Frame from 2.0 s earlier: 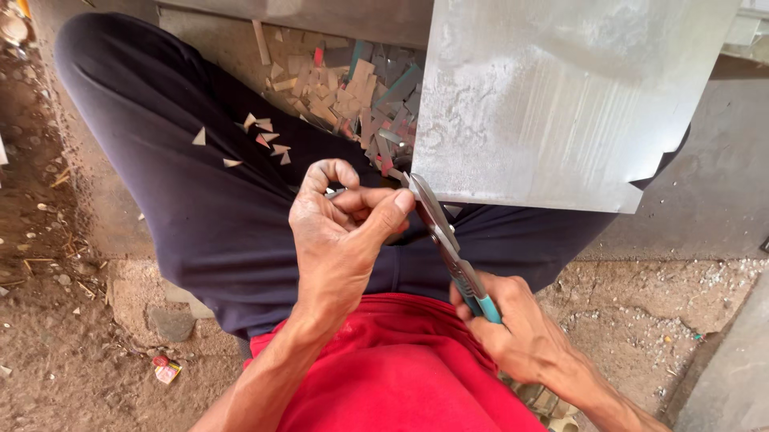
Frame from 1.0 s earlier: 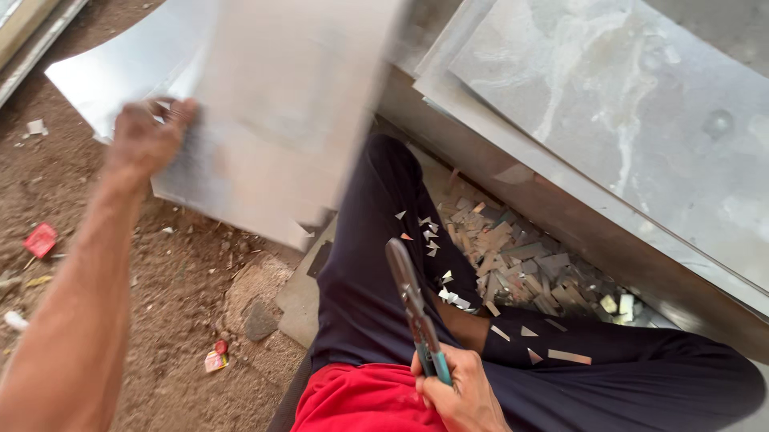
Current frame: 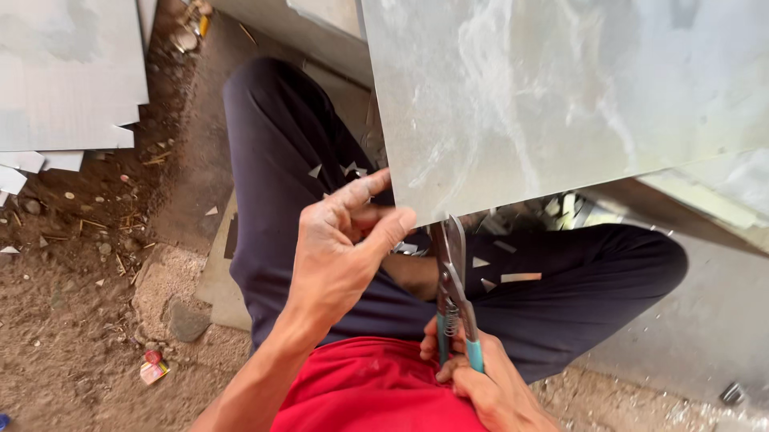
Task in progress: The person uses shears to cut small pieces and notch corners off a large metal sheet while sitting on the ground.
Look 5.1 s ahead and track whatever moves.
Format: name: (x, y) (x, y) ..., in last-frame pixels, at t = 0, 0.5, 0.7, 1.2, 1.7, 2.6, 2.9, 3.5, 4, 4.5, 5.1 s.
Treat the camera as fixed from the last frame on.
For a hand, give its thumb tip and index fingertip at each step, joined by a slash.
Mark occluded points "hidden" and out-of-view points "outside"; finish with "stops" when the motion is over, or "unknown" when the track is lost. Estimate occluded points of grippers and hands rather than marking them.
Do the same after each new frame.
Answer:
tin snips with teal handles: (453, 292) (442, 289) (454, 291) (523, 339) (519, 333) (556, 344) (539, 348) (531, 339) (466, 306) (478, 318) (513, 373)
metal sheet with white stains: (565, 90) (533, 124) (548, 132) (483, 184) (480, 190) (516, 172) (526, 201) (514, 193) (468, 161) (465, 177) (507, 206)
left hand: (406, 213)/(398, 172) (403, 184)/(393, 189) (404, 138)/(381, 195) (542, 274)/(543, 272) (541, 280)/(542, 277) (547, 262)/(544, 243) (578, 296)/(575, 283) (562, 270)/(558, 262) (416, 271)/(386, 198) (428, 287)/(418, 231) (488, 305)/(483, 292)
right hand: (457, 373)/(429, 335) (451, 351)/(441, 341) (466, 353)/(462, 349) (501, 412)/(487, 346) (492, 388)/(485, 362) (518, 406)/(501, 370) (507, 402)/(493, 373) (499, 397)/(483, 370) (507, 385)/(458, 332) (510, 382)/(506, 371) outside/(512, 426)

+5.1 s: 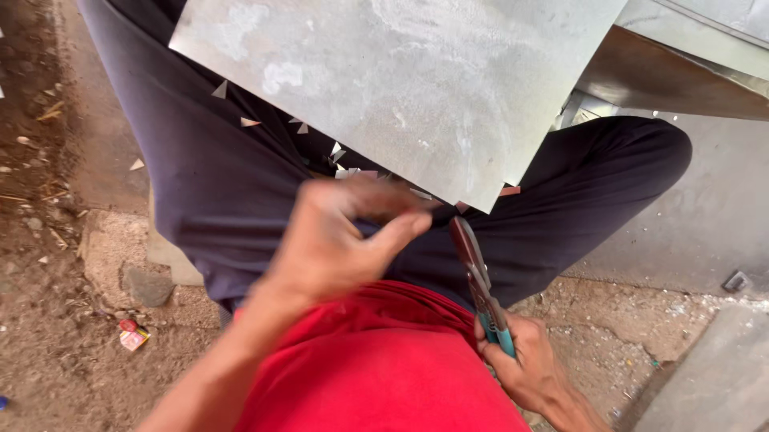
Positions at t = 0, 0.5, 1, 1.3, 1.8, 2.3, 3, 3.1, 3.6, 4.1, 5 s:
tin snips with teal handles: (479, 286) (437, 259) (443, 244) (460, 273) (456, 242) (407, 198) (478, 228) (499, 247) (489, 242) (462, 242) (519, 249)
metal sheet with white stains: (415, 78) (533, 96) (556, 70) (616, 12) outside stops
metal sheet with a round dark spot: hidden hidden hidden outside outside outside outside outside (556, 58) (567, 77) (465, 55)
left hand: (413, 213)/(407, 199) (370, 184)/(372, 162) (393, 164)/(369, 147) (475, 14)/(483, 59) (299, 50)/(313, 36) (282, 141)/(273, 113) outside/(310, 15) (341, 11)/(360, 77) (421, 133)/(432, 130) (461, 150)/(456, 141) (547, 145)/(542, 141)
right hand: (488, 346)/(484, 339) (455, 345)/(432, 298) (470, 311)/(462, 310) (473, 334)/(468, 321) (476, 302)/(459, 297) (446, 256)/(419, 225) (508, 282)/(504, 281) (510, 303)/(506, 301) (489, 324)/(465, 288) (451, 310)/(439, 294) (486, 310)/(471, 271)

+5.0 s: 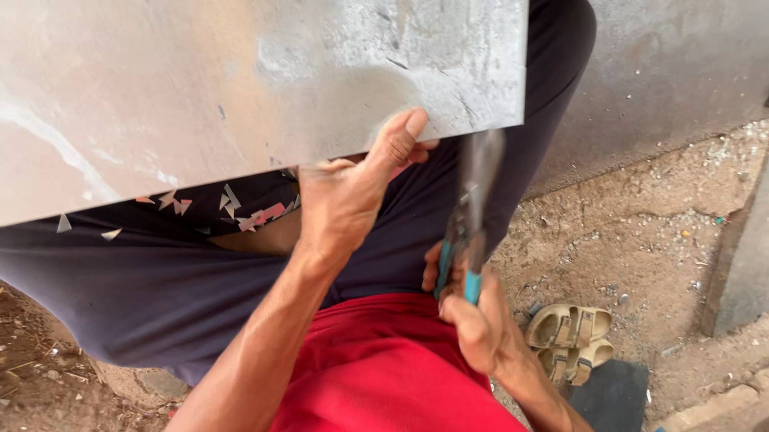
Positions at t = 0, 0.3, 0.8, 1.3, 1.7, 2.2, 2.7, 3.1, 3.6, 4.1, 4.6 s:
tin snips with teal handles: (467, 222) (450, 212) (437, 248) (337, 251) (348, 244) (322, 240) (361, 236) (446, 216) (444, 223) (439, 219) (430, 244)
metal sheet with a round dark spot: (252, 84) (266, 90) (262, 57) (159, 90) (176, 85) (184, 84) (194, 59) (152, 41) (232, 113) (222, 134) (210, 108)
left hand: (412, 123)/(415, 112) (416, 125)/(417, 114) (287, 124)/(291, 117) (188, 250)/(195, 240) (193, 244)/(199, 235) (211, 246)/(216, 242) (188, 227)/(160, 216) (265, 140)/(255, 128) (435, 163)/(430, 153) (429, 162)/(425, 151) (378, 172)/(357, 154)
right hand: (449, 305)/(428, 264) (442, 296)/(425, 269) (454, 316)/(428, 288) (385, 343)/(337, 283) (383, 316)/(373, 297) (349, 306)/(350, 301) (399, 293)/(399, 288) (441, 293)/(423, 276) (431, 303)/(413, 267) (424, 293)/(409, 289) (430, 332)/(405, 278)

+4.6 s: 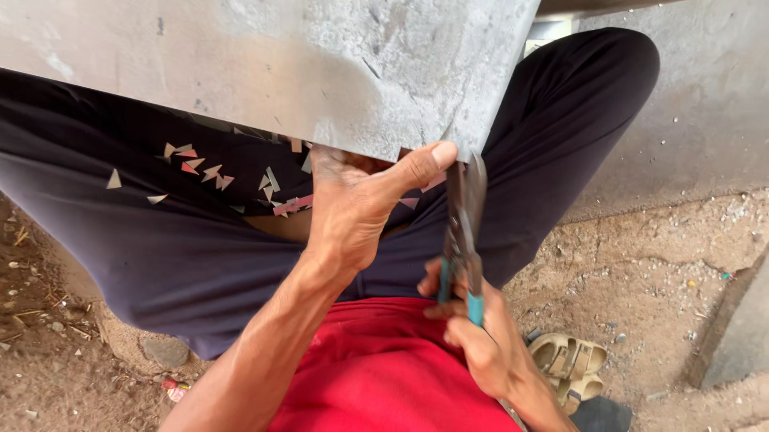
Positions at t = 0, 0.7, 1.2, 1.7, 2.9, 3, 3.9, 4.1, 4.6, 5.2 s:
tin snips with teal handles: (464, 240) (453, 212) (489, 252) (480, 224) hidden hidden (439, 195) (359, 183) (244, 168) (324, 149)
metal sheet with a round dark spot: (300, 66) (313, 64) (288, 61) (291, 26) outside outside outside stops
left hand: (440, 156)/(418, 137) (449, 149)/(425, 136) (382, 163)/(364, 131) (334, 155)/(330, 149) outside/(63, 192) outside/(30, 240) outside outside outside outside
right hand: (456, 326)/(432, 271) (438, 290)/(421, 276) (485, 322)/(465, 298) (511, 294)/(480, 258) unknown

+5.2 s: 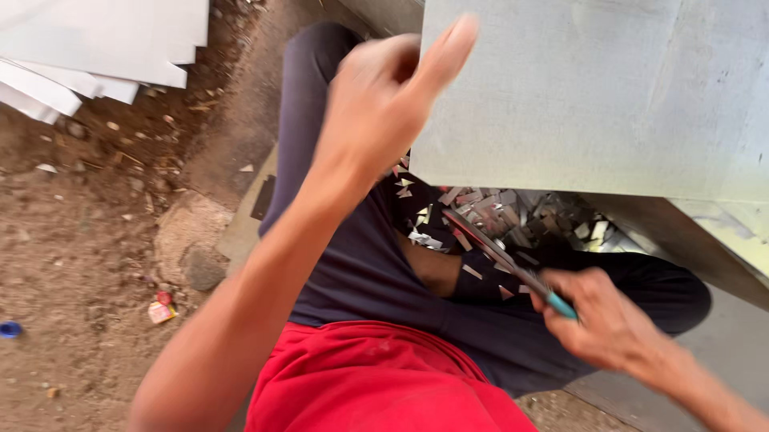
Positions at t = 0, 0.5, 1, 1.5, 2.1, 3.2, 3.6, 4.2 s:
tin snips with teal handles: (507, 264) (533, 351) (520, 304) (546, 317) (552, 331) (485, 290) (484, 292) (552, 331)
gray metal sheet with a mottled end: (595, 96) (622, 177) (610, 178) (639, 197) (573, 183) (528, 138) (522, 138) (560, 142)
left hand: (439, 50)/(410, 94) (582, 235)/(582, 244) (495, 214)/(496, 208) (545, 136)/(520, 172) (594, 260)/(589, 253) (462, 222)/(457, 161) (455, 220)/(461, 168) (573, 243)/(563, 235)
right hand: (550, 314)/(545, 304) (530, 404)/(515, 388) (522, 371)/(507, 344) (559, 374)/(554, 373) (524, 384)/(513, 356) (498, 369)/(466, 304) (492, 348)/(482, 338) (519, 388)/(507, 355)

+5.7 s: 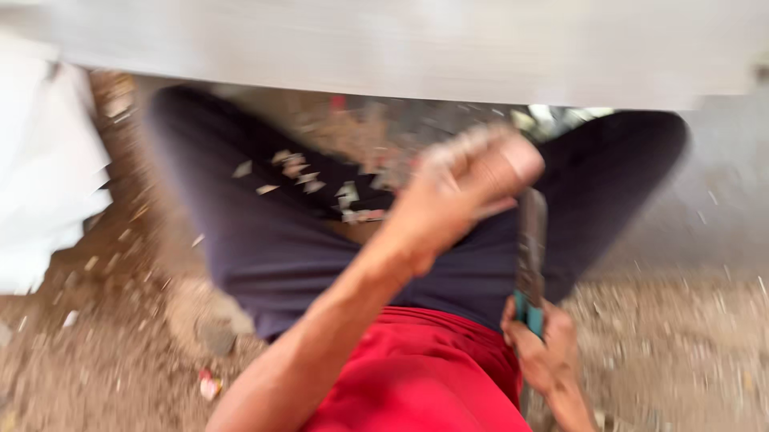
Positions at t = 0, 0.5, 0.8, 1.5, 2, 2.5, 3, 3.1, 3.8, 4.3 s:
tin snips with teal handles: (530, 264) (426, 229) (413, 227) (511, 257) (502, 268) (510, 255) (473, 261) (476, 261) (476, 236) (433, 223)
gray metal sheet with a mottled end: (408, 48) (448, 45) (401, 71) (389, 111) (407, 118) (402, 123) (380, 92) (370, 90) (363, 86) (363, 88)
left hand: (491, 149)/(498, 153) (325, 151)/(337, 139) (319, 156)/(328, 144) (437, 172)/(433, 193) (490, 189)/(497, 189) (485, 204)/(487, 202) (393, 164)/(383, 155) (408, 177)/(385, 163) (358, 199)/(318, 146) (320, 184)/(291, 136)
right hand: (513, 327)/(509, 322) (439, 301)/(416, 275) (419, 294)/(405, 270) (487, 328)/(479, 288) (475, 336)/(465, 283) (484, 312)/(472, 288) (504, 312)/(504, 306) (492, 321)/(488, 318) (500, 304)/(472, 266) (459, 274)/(437, 247)

